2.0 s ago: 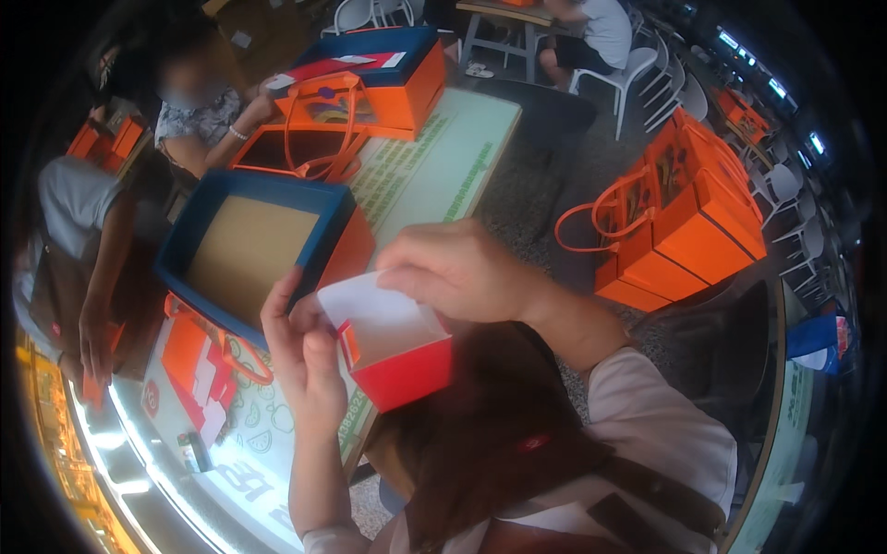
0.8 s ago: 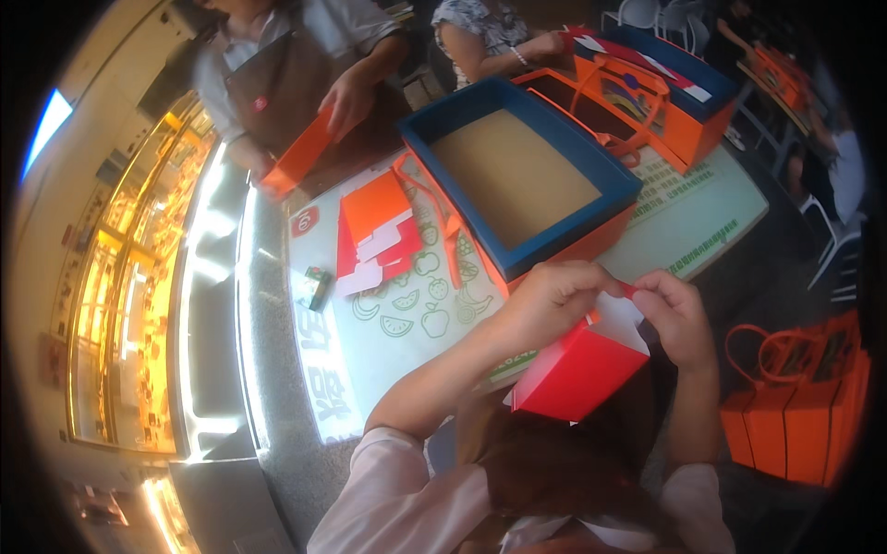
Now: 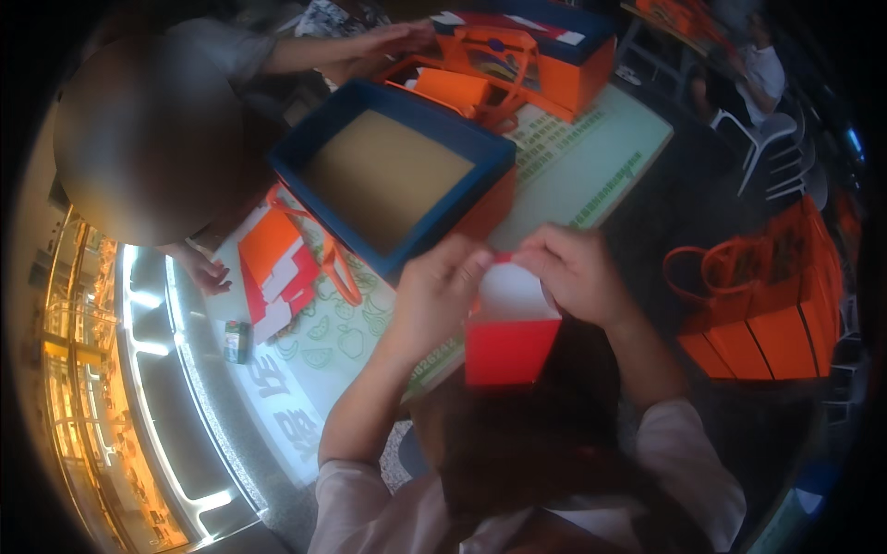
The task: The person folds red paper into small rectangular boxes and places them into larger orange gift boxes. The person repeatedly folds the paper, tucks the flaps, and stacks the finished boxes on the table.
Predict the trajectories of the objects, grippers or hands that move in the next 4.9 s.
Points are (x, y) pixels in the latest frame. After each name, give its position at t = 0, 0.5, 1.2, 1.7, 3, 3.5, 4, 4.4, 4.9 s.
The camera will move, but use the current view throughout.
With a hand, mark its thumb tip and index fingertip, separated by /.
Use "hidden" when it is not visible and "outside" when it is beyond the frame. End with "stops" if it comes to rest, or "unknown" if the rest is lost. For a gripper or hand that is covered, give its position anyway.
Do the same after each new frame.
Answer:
red paper box with white interior: (510, 330) (520, 269) (518, 278) (511, 283) (498, 285) (505, 305) (499, 293) stops
left hand: (490, 254)/(485, 250) (512, 280)/(486, 221) (503, 284)/(473, 210) (504, 277)/(478, 223) (484, 273)/(446, 212) (512, 287)/(462, 208) (507, 279)/(458, 203) (509, 279)/(461, 205) unknown
right hand: (523, 254)/(530, 256) (560, 226)/(554, 205) (582, 239)/(562, 203) (555, 278)/(549, 228) (540, 255)/(514, 218) (552, 272)/(527, 246) (550, 261)/(524, 241) (551, 263)/(528, 244) (556, 259)/(534, 242)

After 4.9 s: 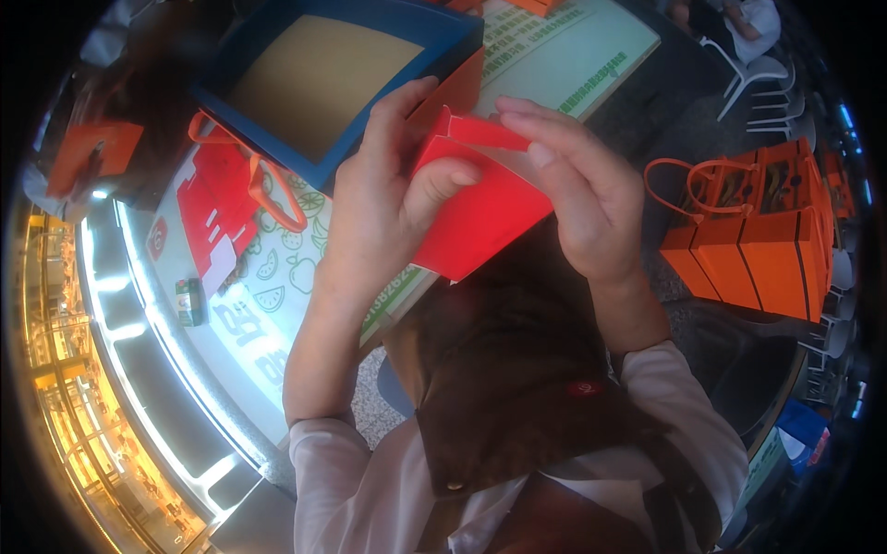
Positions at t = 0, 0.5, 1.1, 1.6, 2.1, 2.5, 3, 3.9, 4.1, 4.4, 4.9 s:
red paper box with white interior: (478, 198) (481, 200) (485, 205) (483, 201) (479, 191) (475, 174) (480, 160) stops
right hand: (543, 149)/(514, 127) (547, 149)/(522, 125) (551, 161)/(522, 131) (532, 187)/(510, 136) (525, 195)/(536, 110) (571, 165)/(575, 134) (565, 158)/(560, 153) (569, 154)/(565, 148) (564, 151)/(562, 116) (532, 173)/(547, 111) (533, 167)/(546, 116)

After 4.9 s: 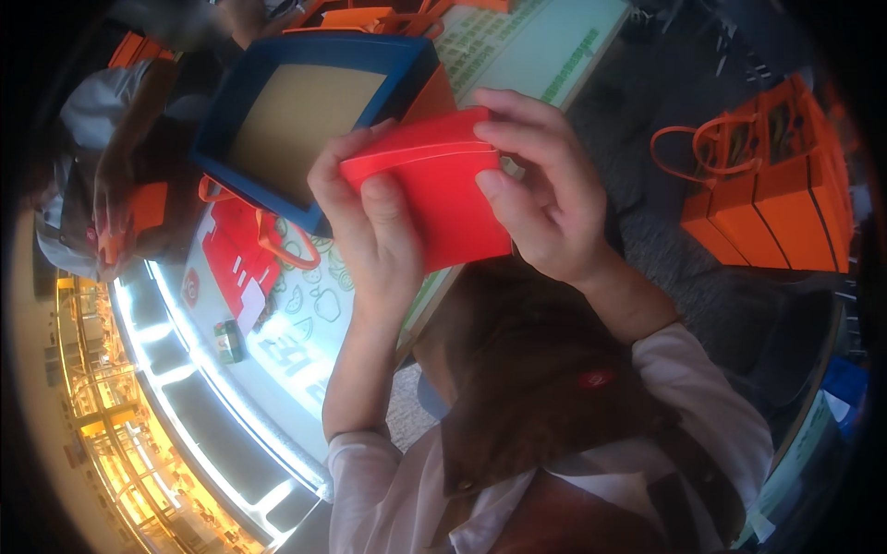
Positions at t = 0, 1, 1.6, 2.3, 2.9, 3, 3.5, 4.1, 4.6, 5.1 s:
red paper box with white interior: (437, 187) (455, 188) (455, 188) (452, 178) (448, 141) (432, 134) (519, 131) (466, 124) (490, 81) outside
left hand: (380, 173)/(352, 132) (400, 181)/(381, 150) (394, 178)/(383, 156) (385, 165)/(347, 121) (355, 175)/(328, 132) (343, 178)/(317, 139) (465, 201)/(427, 161) (443, 187)/(407, 141) (481, 201)/(461, 169) (511, 215)/(503, 198)
right hand: (490, 178)/(485, 131) (483, 146)/(471, 118) (473, 148)/(461, 105) (525, 101)/(513, 54) (597, 169)/(565, 93) (591, 190)/(548, 102) (583, 158)/(558, 106) (507, 218)/(487, 161) (537, 162)/(530, 126) outside

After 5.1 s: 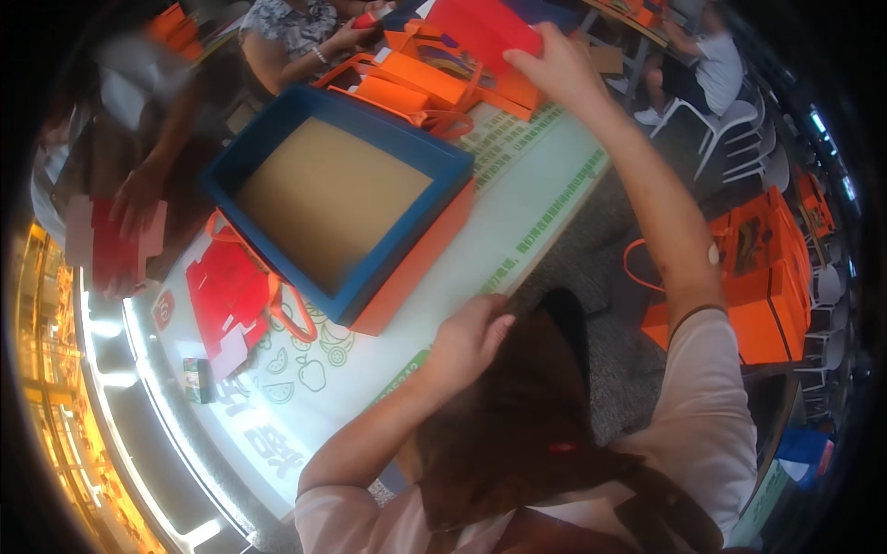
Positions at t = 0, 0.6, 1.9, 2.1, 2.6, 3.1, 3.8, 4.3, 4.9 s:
red paper box with white interior: (482, 28) (406, 42) (461, 37) stops
red paper box blank with gold lettering: hidden hidden (484, 16) (482, 16) outside (515, 112) (486, 149) stops
left hand: (507, 319)/(501, 302) (506, 324)/(503, 310) (499, 336)/(501, 328) (495, 336)/(496, 330) (488, 328)/(489, 323) (486, 315)/(485, 312) (482, 313)/(479, 307) stops
right hand: (509, 56)/(536, 33) (429, 67)/(448, 52) (499, 29)/(500, 31) (511, 22)/(508, 21) outside (561, 143)/(549, 143) (521, 177)/(509, 169) (519, 184)/(512, 170) (516, 185)/(508, 169)

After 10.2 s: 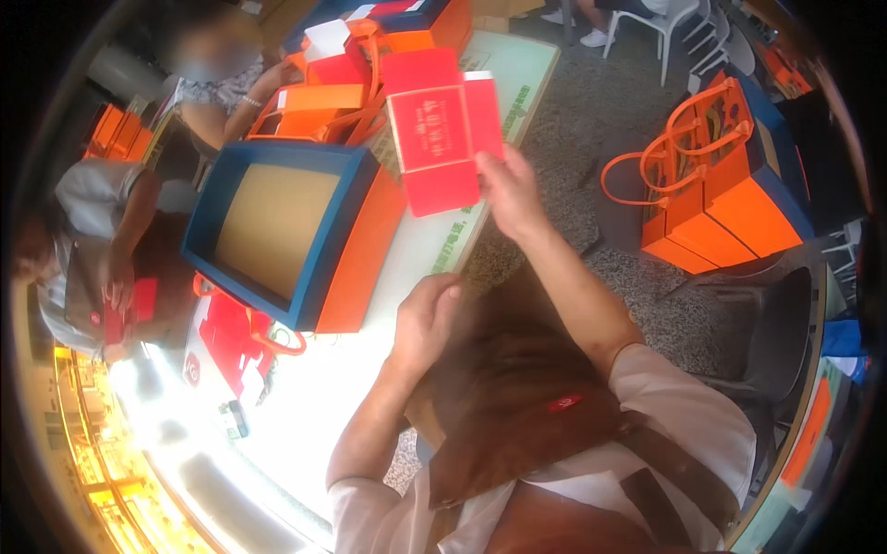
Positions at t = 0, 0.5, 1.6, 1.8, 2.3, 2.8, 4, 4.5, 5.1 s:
red paper box blank with gold lettering: (441, 132) (444, 211) (455, 255) (450, 256) (447, 259) (443, 266) (466, 203) (460, 201) (462, 194)
left hand: (454, 288)/(453, 283) (418, 264)/(415, 254) (496, 322)/(449, 249) (480, 315)/(430, 243) (457, 331)/(435, 262) (457, 316)/(427, 255) (483, 235)/(438, 197) (467, 231)/(422, 194) (468, 258)/(427, 197)
right hand: (477, 153)/(467, 145) (509, 236)/(492, 228) (493, 268)/(470, 222) (486, 278)/(469, 223) (481, 282)/(447, 219) (468, 266)/(442, 212) (503, 246)/(480, 180) (488, 232)/(476, 177) (493, 236)/(482, 169)

